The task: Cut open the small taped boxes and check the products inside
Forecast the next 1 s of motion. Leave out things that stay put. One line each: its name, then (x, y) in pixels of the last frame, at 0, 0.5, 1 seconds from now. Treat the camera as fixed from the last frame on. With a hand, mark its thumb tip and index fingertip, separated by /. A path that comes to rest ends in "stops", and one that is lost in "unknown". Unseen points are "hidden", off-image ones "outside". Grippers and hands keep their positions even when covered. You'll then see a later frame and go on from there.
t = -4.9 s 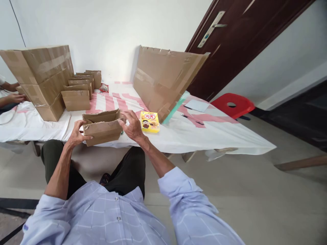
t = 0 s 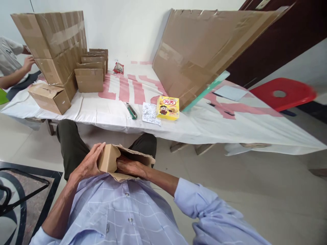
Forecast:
small open cardboard box: (123, 162) (131, 115) (123, 111)
left hand: (106, 171)/(106, 142) (111, 130)/(100, 101) unknown

